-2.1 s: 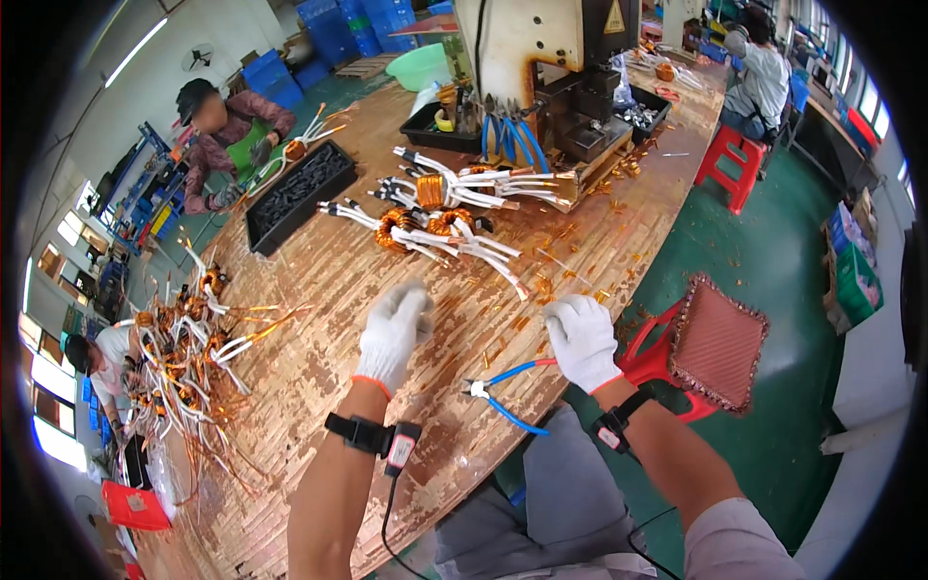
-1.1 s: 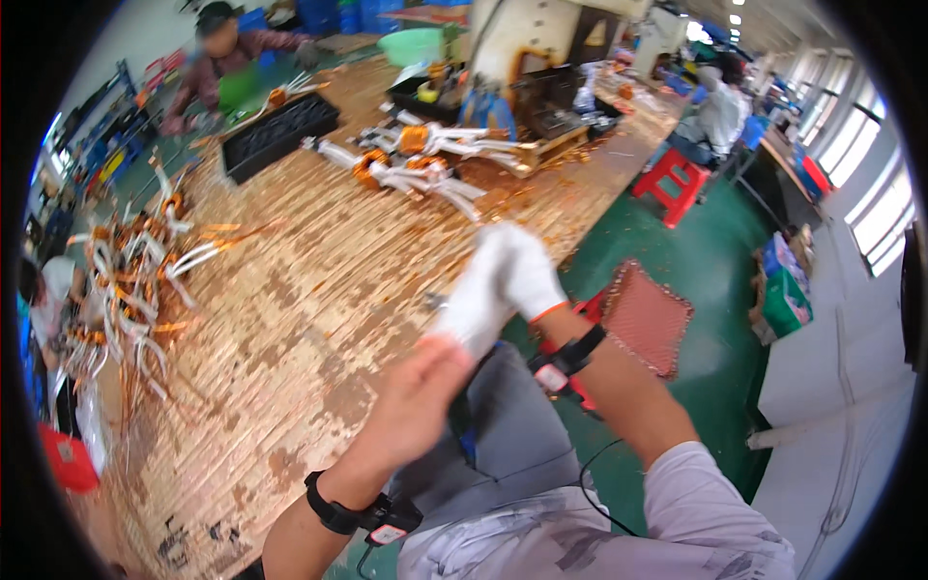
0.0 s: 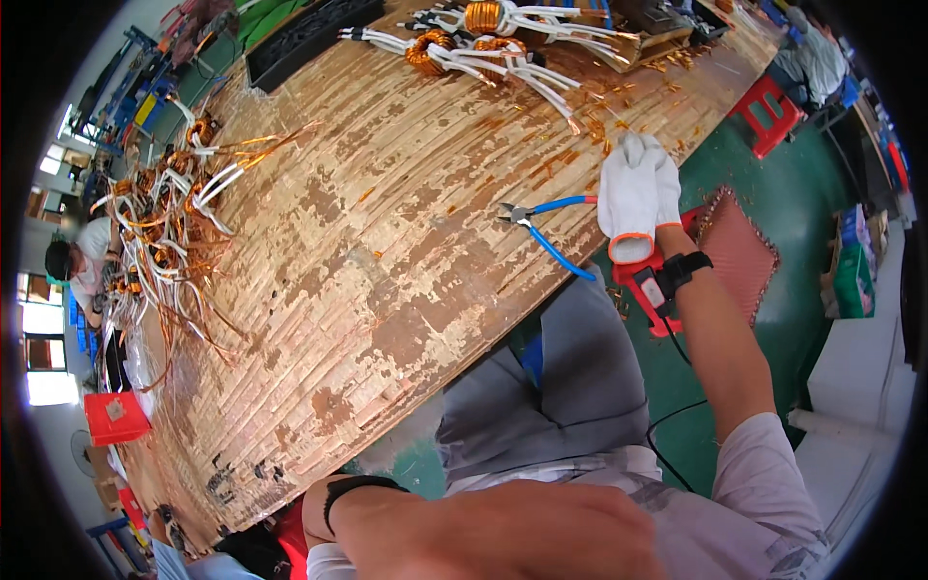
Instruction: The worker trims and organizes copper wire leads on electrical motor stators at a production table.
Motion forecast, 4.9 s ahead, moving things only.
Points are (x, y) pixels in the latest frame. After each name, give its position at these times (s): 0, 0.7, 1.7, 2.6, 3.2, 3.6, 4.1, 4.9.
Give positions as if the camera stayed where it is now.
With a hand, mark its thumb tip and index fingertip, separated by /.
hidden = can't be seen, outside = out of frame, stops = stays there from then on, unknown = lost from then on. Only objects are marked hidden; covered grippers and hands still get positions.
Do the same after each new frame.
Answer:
right hand: (627, 146)/(619, 148) (632, 145)/(632, 156) (666, 143)/(667, 151) (505, 232)/(483, 200) (482, 269)/(479, 264) (469, 258)/(476, 244) (493, 237)/(498, 230) (499, 219)/(487, 213)

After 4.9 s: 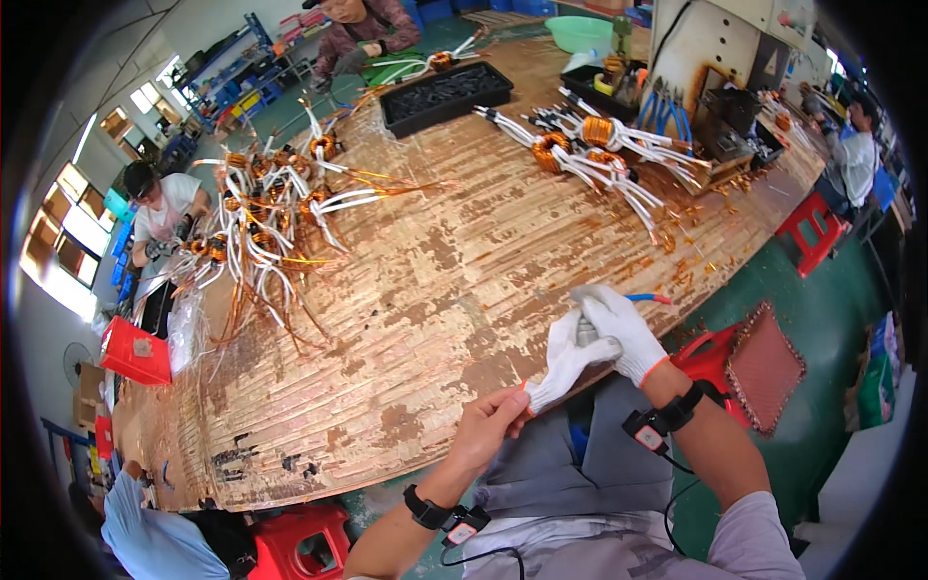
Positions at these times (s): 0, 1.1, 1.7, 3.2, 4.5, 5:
left hand: (522, 394)/(534, 397) (563, 417)/(541, 374) (537, 366)/(554, 344) (551, 289)/(551, 271) (413, 477)/(418, 481) (415, 408)/(434, 406)
right hand: (582, 300)/(570, 294) (537, 397)/(547, 390) (542, 424)/(557, 417) (529, 436)/(548, 424) (541, 307)/(549, 309) (564, 311)/(564, 306)

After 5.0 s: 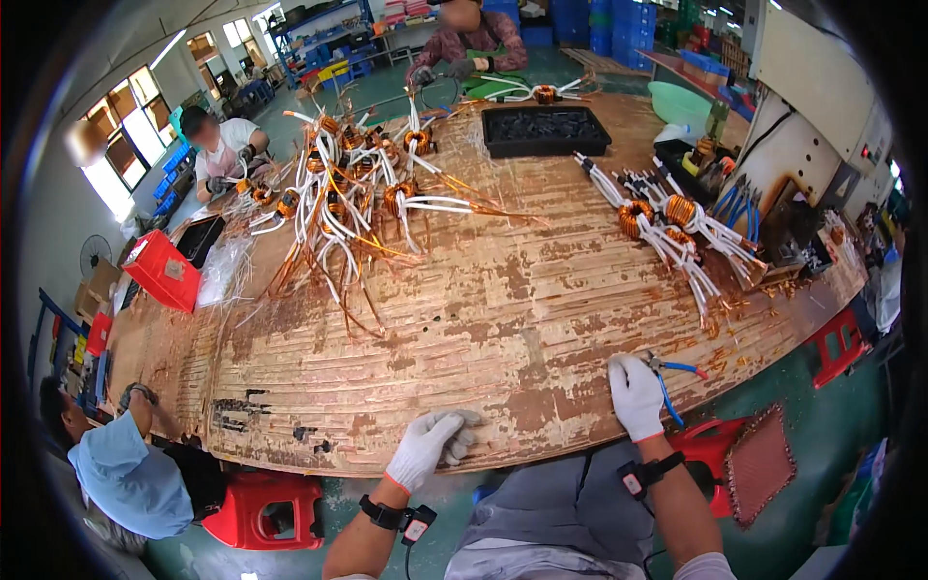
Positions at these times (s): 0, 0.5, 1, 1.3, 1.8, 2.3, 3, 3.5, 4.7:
left hand: (457, 416)/(474, 419) (464, 415)/(479, 422) outside (408, 565)/(400, 576) (386, 555)/(385, 567) (357, 528)/(362, 542) (204, 435)/(229, 441) (186, 426)/(211, 427) (138, 430)/(159, 422)

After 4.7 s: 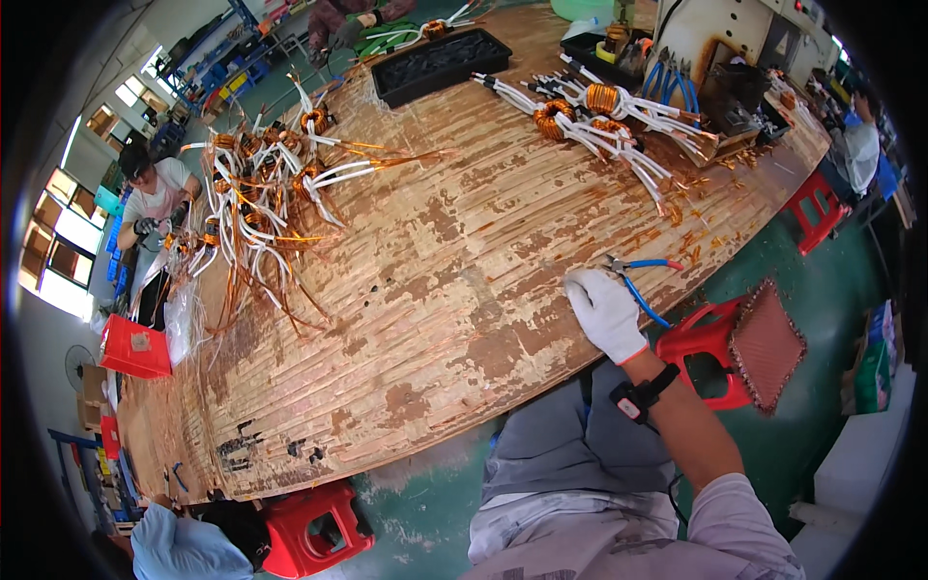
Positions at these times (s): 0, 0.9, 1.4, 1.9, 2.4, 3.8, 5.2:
blue-handled cutting pliers: (632, 274) (632, 274) (632, 274) (642, 275) (648, 277) (650, 285) (558, 331)
copper coil with white leads: hidden hidden hidden (181, 417) (181, 417) (417, 397) (452, 388)
left hand: (158, 515)/(170, 498) (445, 535)/(443, 544) (482, 346)/(493, 350) (500, 337)/(506, 350) (329, 387)/(333, 375) (419, 418)/(393, 374) (506, 317)/(512, 319)
right hand: (572, 286)/(571, 280) (568, 285)/(569, 280) (570, 288)/(571, 283) (647, 295)/(647, 248) (666, 295)/(658, 254) (645, 298)/(647, 271) (561, 349)/(560, 315)

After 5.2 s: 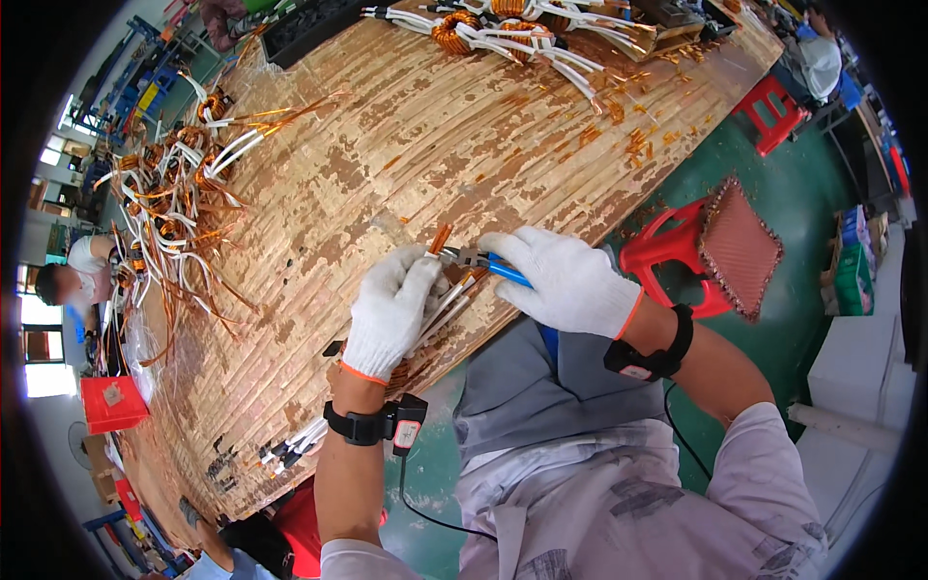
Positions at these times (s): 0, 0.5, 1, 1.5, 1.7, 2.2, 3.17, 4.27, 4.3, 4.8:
blue-handled cutting pliers: (493, 265) (493, 270) (497, 273) (504, 239) (503, 260) (491, 255) (493, 275) (557, 232) (551, 242) (488, 285)
copper coil with white leads: (370, 365) (358, 357) (361, 357) (352, 360) (376, 379) (348, 369) (361, 367) (385, 380) (384, 378) (375, 379)
left hand: (429, 261)/(440, 262) (433, 265)/(440, 260) (443, 265)/(445, 262) (453, 259)/(434, 286) (436, 268)/(438, 266) (435, 266)/(437, 254) (463, 269)/(441, 286) (458, 287)/(450, 274) (456, 293)/(444, 281) (424, 282)/(428, 278)
right hand: (501, 286)/(493, 246) (502, 292)/(488, 249) (507, 286)/(501, 259) (496, 272)/(498, 237) (506, 277)/(501, 227) (501, 276)/(485, 224) (490, 309)/(484, 261) (560, 242)/(557, 209) (557, 263)/(551, 229) (490, 305)/(482, 268)

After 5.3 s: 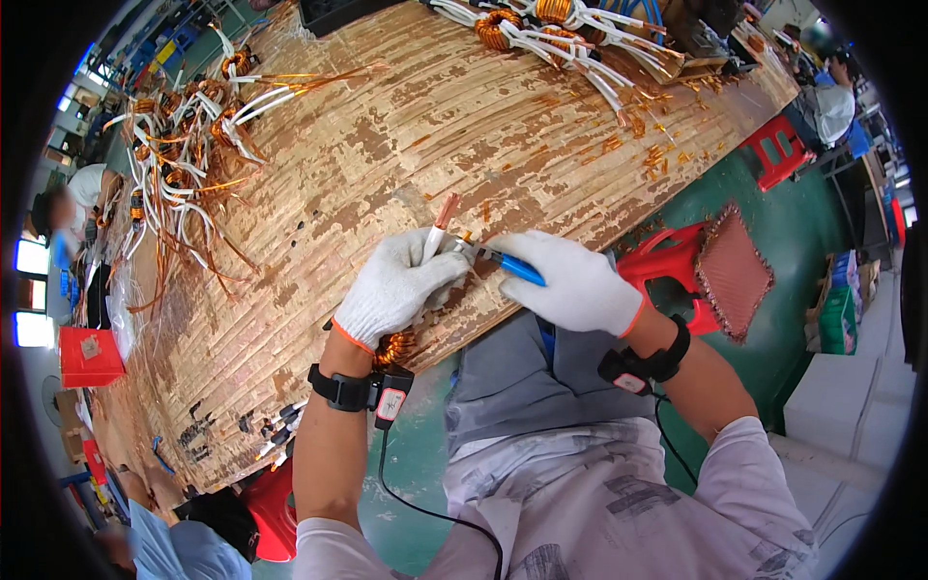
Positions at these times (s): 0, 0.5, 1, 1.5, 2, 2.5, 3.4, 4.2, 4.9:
blue-handled cutting pliers: (509, 262) (502, 270) (524, 251) (537, 267) (521, 271) (500, 269) (530, 252) (507, 283) (496, 280)
left hand: (466, 260)/(460, 266) (473, 265)/(458, 277) (461, 264)/(432, 267) (462, 287)/(435, 267) (455, 274)/(447, 281) (452, 263)/(449, 270) (484, 272)/(449, 284) (456, 271)/(454, 280) (458, 275)/(454, 290)
right hand: (505, 285)/(496, 241) (501, 296)/(492, 262) (517, 272)/(521, 238) (537, 291)/(535, 250) (527, 292)/(524, 253) (504, 287)/(500, 248) (519, 273)/(524, 240) (509, 303)/(502, 259) (499, 294)/(487, 248)

